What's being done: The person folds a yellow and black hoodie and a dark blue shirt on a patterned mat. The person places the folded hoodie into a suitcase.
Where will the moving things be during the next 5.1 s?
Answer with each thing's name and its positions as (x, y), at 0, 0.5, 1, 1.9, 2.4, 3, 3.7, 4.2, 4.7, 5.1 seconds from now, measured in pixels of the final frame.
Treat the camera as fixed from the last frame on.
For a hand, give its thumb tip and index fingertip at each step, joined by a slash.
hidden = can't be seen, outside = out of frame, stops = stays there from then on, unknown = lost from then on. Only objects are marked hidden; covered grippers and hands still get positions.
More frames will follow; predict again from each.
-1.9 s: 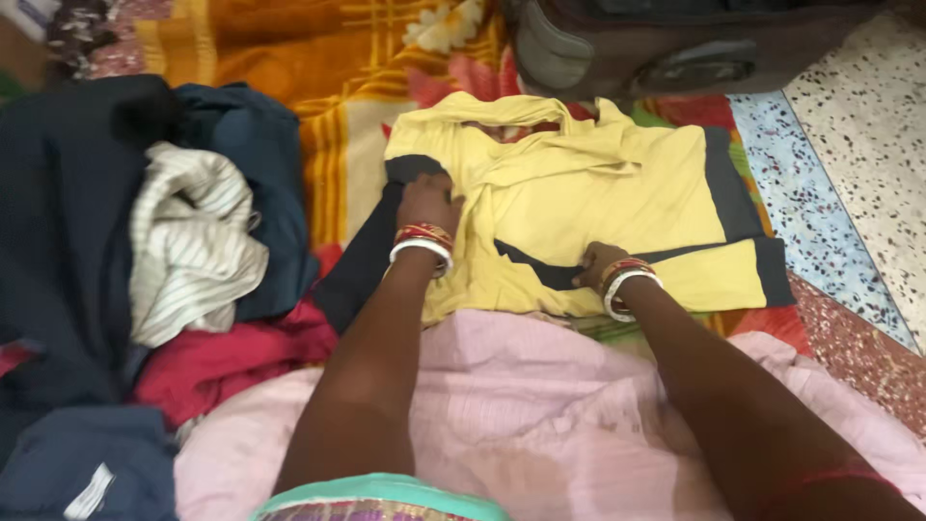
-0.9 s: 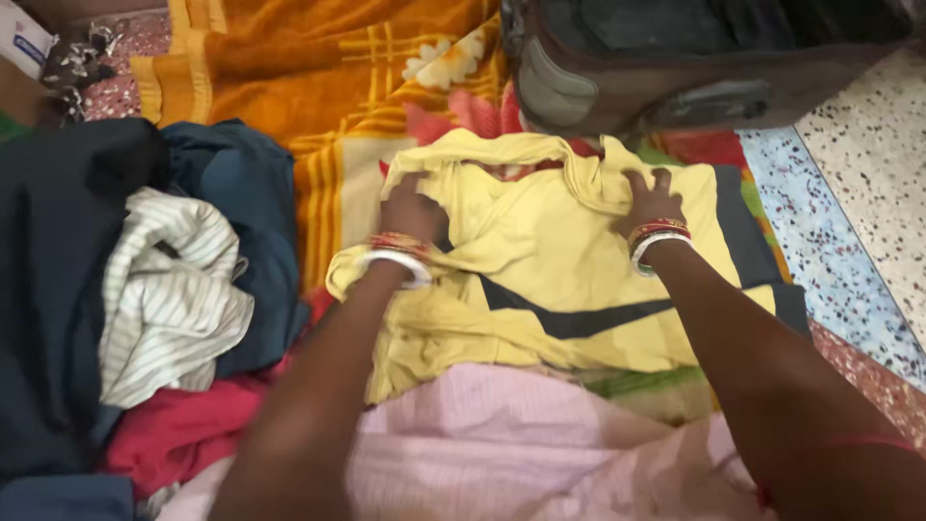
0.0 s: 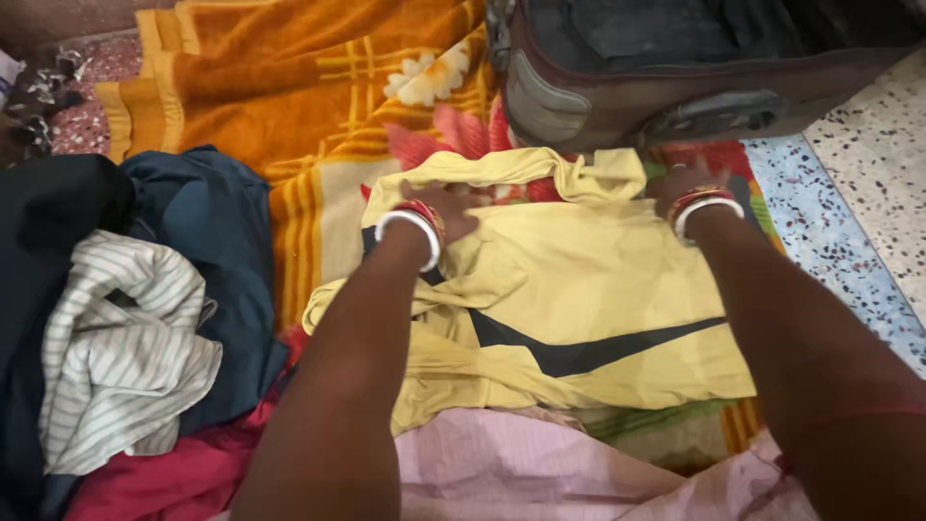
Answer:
yellow and black hoodie: (557, 287) (554, 292) (546, 300) (559, 304) (531, 309) (538, 287) (537, 296) (535, 295) (513, 303) (506, 312)
left hand: (473, 225)/(486, 201) (429, 212)/(436, 207) (473, 304)/(447, 297) (374, 206)/(364, 194) (425, 336)/(412, 288) (394, 336)/(385, 297) (319, 282)/(313, 275) (466, 361)/(494, 338) (401, 334)/(393, 320) (417, 337)/(400, 319)
right hand: (661, 205)/(658, 184) (736, 231)/(735, 209) (725, 250)/(722, 249) (586, 183)/(616, 157) (654, 207)/(659, 194) (621, 297)/(598, 268) (557, 339)/(550, 308) (479, 299)/(473, 279) (472, 281)/(468, 242) (508, 257)/(532, 168)

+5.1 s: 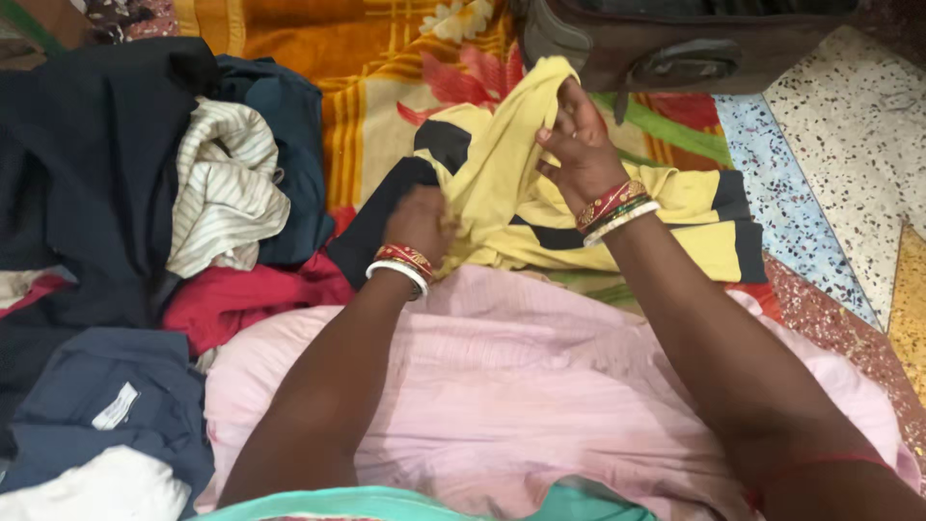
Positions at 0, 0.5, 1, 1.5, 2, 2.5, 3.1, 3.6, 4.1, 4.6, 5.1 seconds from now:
yellow and black hoodie: (528, 200) (529, 202) (529, 197) (533, 197) (546, 208) (546, 210) (549, 206) (545, 208) (550, 217) (549, 220) (551, 207)
left hand: (450, 229)/(436, 216) (436, 269)/(454, 255) (489, 229)/(471, 186) (452, 200)/(460, 189) (461, 256)/(478, 245) (453, 254)/(469, 245) (435, 234)/(420, 219) (370, 228)/(324, 216) (390, 209)/(354, 182) (403, 235)/(400, 221) (409, 251)/(402, 229)
right hand: (541, 135)/(562, 75) (554, 143)/(578, 104) (547, 141)/(556, 76) (676, 102)/(683, 74) (667, 219)/(663, 221) (720, 186)/(721, 189) (714, 229)/(728, 235) (711, 226)/(735, 235) (715, 222)/(753, 225) (581, 245)/(588, 211) (521, 234)/(514, 223)

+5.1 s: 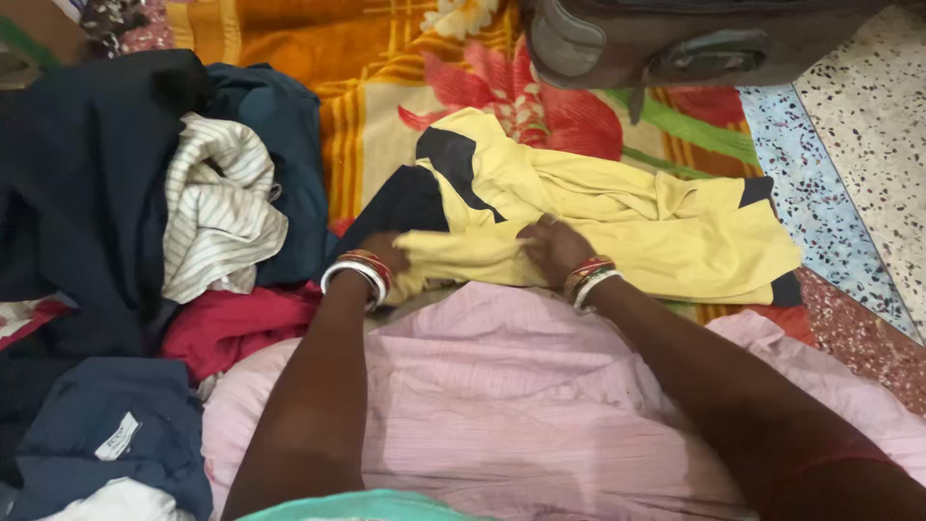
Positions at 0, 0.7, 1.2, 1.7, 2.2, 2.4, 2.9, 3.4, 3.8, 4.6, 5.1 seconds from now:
yellow and black hoodie: (557, 214) (570, 221) (568, 225) (562, 236) (538, 234) (546, 238) (551, 240) (560, 251) (547, 218) (543, 219) (539, 215)
left hand: (413, 262)/(405, 239) (446, 178)/(443, 164) (430, 166)/(418, 160) (415, 176)/(403, 168) (372, 184)/(372, 182) (374, 201)/(372, 200) (397, 222)/(380, 217) (440, 221)/(430, 171) (415, 174)/(394, 127) (404, 223)/(444, 185) (434, 214)/(430, 197)
right hand: (526, 245)/(519, 234) (510, 205)/(512, 176) (522, 233)/(497, 212) (604, 204)/(601, 180) (652, 185)/(653, 170) (658, 236)/(647, 221) (724, 232)/(714, 216) (694, 246)/(706, 202) (710, 197)/(731, 163) (730, 170)/(741, 168) (741, 177)/(766, 178)

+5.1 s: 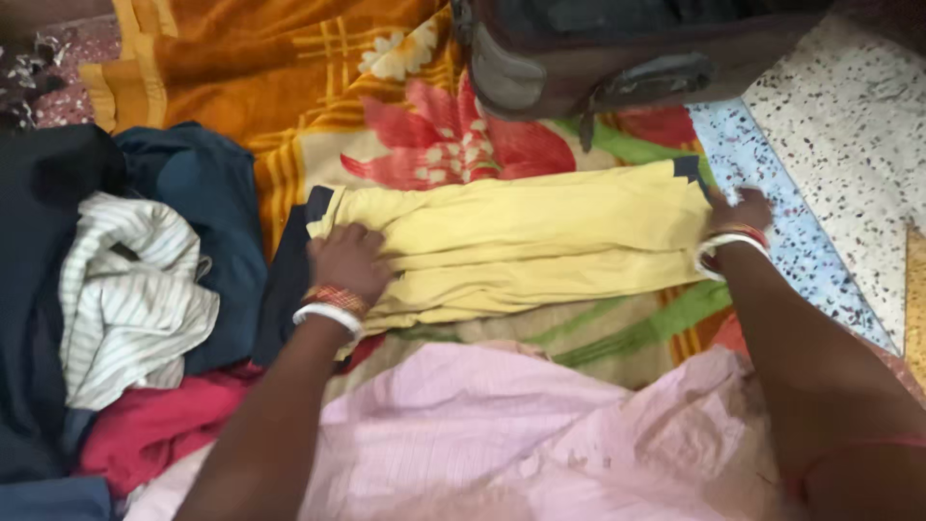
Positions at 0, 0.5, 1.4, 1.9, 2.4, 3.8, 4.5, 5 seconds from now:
yellow and black hoodie: (503, 247) (507, 250) (525, 247) (520, 243) (518, 249) (512, 233) (501, 235) (500, 237)
left hand: (387, 263)/(382, 243) (367, 224)/(316, 215) (290, 179)/(291, 198) (324, 200)/(310, 200) (347, 242)/(351, 207) (348, 255)/(343, 258) (449, 243)/(443, 241) (431, 245)/(423, 230)
right hand: (713, 187)/(739, 187) (630, 226)/(659, 190) (636, 227)/(665, 194) (634, 230)/(660, 197) (634, 236)/(656, 201) (520, 289)/(535, 268) (558, 246)/(558, 238) (680, 148)/(677, 127)

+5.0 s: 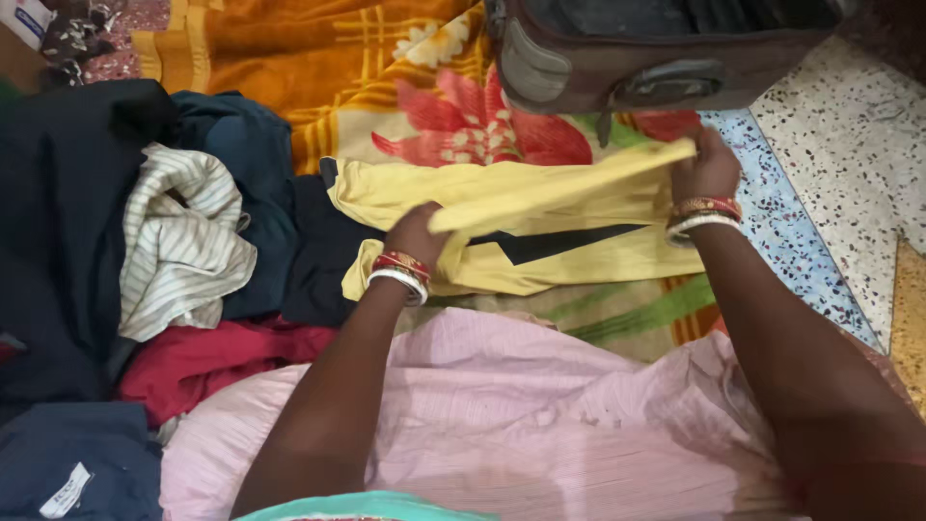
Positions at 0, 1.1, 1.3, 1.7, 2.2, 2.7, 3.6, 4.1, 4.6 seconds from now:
left hand: (450, 230)/(442, 217) (414, 234)/(406, 224) (423, 256)/(413, 253) (406, 229)/(400, 232) (392, 236)/(398, 220) (402, 253)/(395, 230) (380, 265)/(394, 238) (373, 282)/(371, 257) (327, 259)/(286, 249)
right hand: (686, 157)/(683, 137) (665, 246)/(690, 211) (667, 247)/(689, 223) (718, 234)/(722, 231) (747, 216)/(762, 233) (579, 200)/(582, 190) (716, 196)/(727, 191) (701, 235)/(722, 240) (694, 237)/(730, 266)

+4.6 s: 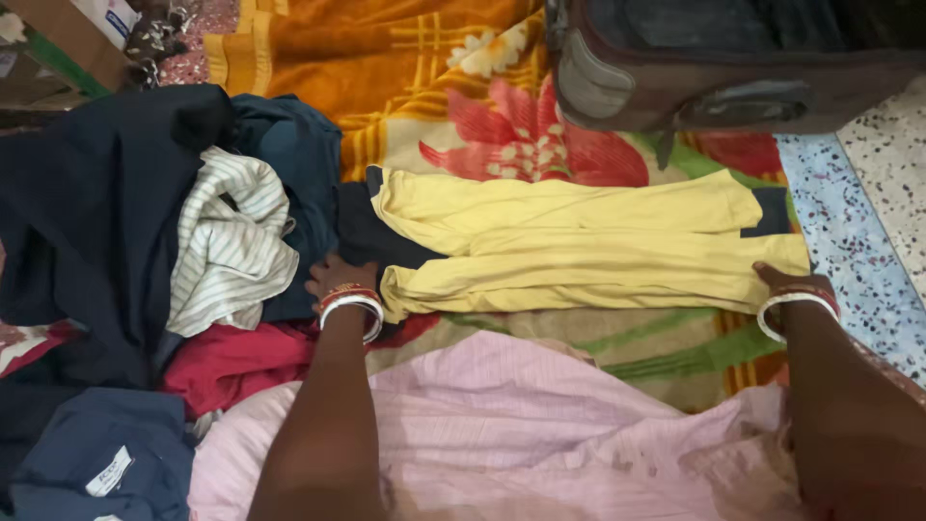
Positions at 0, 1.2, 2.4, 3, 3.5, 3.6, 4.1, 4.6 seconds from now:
yellow and black hoodie: (572, 249) (485, 234) (493, 246) (549, 115) (517, 235) (516, 232) (559, 194) (542, 239)
left hand: (370, 264)/(331, 251) (529, 295)/(526, 247) (419, 219)/(409, 238) (455, 181)/(449, 152) (455, 241)/(437, 249) (461, 251)/(445, 244) (469, 90)/(439, 53) (481, 266)/(468, 268)
right hand: (755, 265)/(795, 298) (605, 226)/(630, 226) (546, 209)/(561, 188) (623, 173)/(612, 148) (610, 238)/(602, 228) (582, 230)/(586, 232) (595, 254)/(585, 265) (586, 271)/(590, 272)

